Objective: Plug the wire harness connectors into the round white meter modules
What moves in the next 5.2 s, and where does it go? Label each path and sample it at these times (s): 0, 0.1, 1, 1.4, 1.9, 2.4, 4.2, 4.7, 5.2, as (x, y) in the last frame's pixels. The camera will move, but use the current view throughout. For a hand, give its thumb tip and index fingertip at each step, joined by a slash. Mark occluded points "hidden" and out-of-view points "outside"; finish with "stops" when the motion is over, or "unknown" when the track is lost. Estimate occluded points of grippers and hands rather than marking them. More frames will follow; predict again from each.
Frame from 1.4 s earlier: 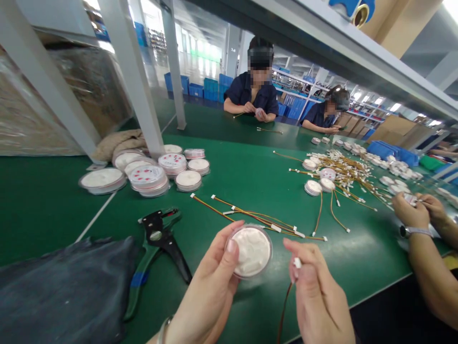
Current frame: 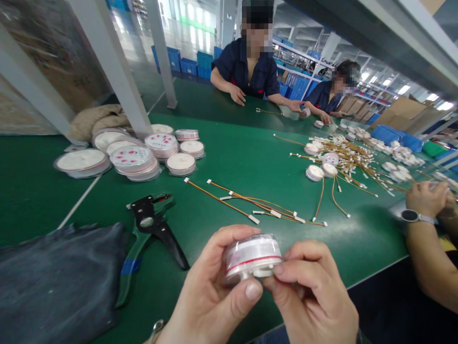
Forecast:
round white meter module: (252, 259) (253, 259) (251, 260) (247, 265) (245, 271) (247, 289) (243, 262) (311, 174) (318, 168)
round white meter module: (181, 164) (181, 164) (181, 164) (181, 164) (181, 164) (181, 164) (181, 164) (181, 164) (171, 168)
orange wire harness with white connectors: (267, 273) (267, 274) (266, 276) (286, 276) (281, 285) hidden (288, 227) (312, 206) (317, 195)
left hand: (263, 280)/(253, 238) (264, 281)/(254, 238) (266, 280)/(254, 239) (262, 280)/(249, 246) (259, 288)/(250, 251) (257, 322)/(253, 262) unknown
right hand: (268, 277)/(277, 282) (269, 277)/(276, 285) (267, 282)/(276, 287) (272, 286)/(297, 266) (273, 307)/(273, 242) (272, 342)/(265, 252) (261, 287)/(258, 237) (272, 161)/(271, 159) (154, 175)/(169, 153)

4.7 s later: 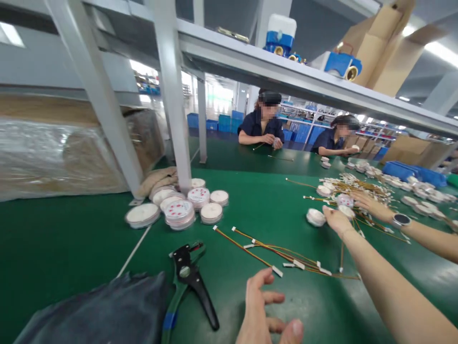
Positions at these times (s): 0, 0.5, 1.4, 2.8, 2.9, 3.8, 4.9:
round white meter module: (211, 212) (210, 214) (261, 270) (272, 268) (272, 273) (271, 296) (282, 313)
orange wire harness with white connectors: (342, 252) (345, 240) stops
orange wire harness with white connectors: hidden hidden (325, 264) (397, 187) (359, 199) (313, 294) (319, 311)
orange wire harness with white connectors: hidden hidden (279, 242) (306, 203) (281, 187) (259, 191) (259, 191)
orange wire harness with white connectors: hidden hidden (290, 247) (305, 191) (304, 190) (302, 186) (302, 186)
left hand: (291, 314)/(267, 276) (251, 287)/(242, 269) (266, 264)/(268, 254) (274, 269)/(263, 244) (273, 270)/(265, 247) (279, 290)/(273, 263) (305, 320)/(286, 285)
right hand: (296, 208)/(294, 205) (201, 221)/(212, 202) (306, 262)/(303, 262) (424, 174)/(399, 167) (398, 178)/(388, 174) (306, 314)/(304, 296) (307, 325)/(308, 313)

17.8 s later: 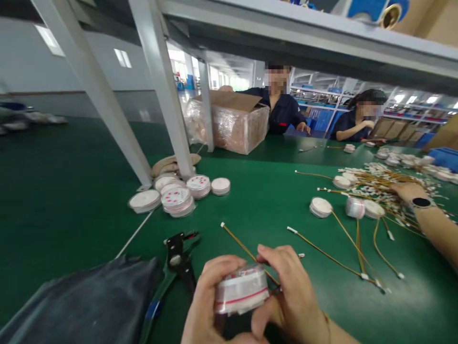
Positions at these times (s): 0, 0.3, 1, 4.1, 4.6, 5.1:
round white meter module: (241, 290) (243, 288) (243, 296) (249, 285) (246, 284) (243, 284)
orange wire harness with white connectors: (278, 285) (279, 292) (277, 300) (278, 297) (272, 295) (268, 292)
left hand: outside/(233, 275) outside/(237, 271) outside/(236, 278) (252, 304)/(232, 267) unknown
right hand: (246, 323)/(260, 250) (246, 339)/(266, 257) outside/(275, 270) (273, 297)/(281, 304) (274, 290)/(275, 293) (270, 285)/(271, 292)

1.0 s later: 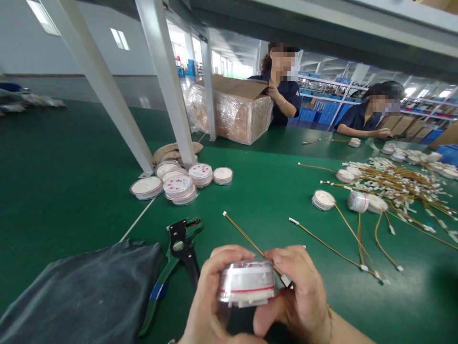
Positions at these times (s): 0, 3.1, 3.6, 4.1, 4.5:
round white meter module: (246, 283) (251, 272) (249, 272) (246, 271) (245, 271)
orange wire harness with white connectors: (282, 289) (282, 285) (276, 283) (272, 280) (273, 274)
left hand: outside/(239, 265) (254, 291)/(235, 254) unknown
right hand: (253, 333)/(281, 259) (277, 286)/(285, 292) (278, 278)/(279, 281) (274, 273)/(274, 280) (271, 275)/(278, 280)

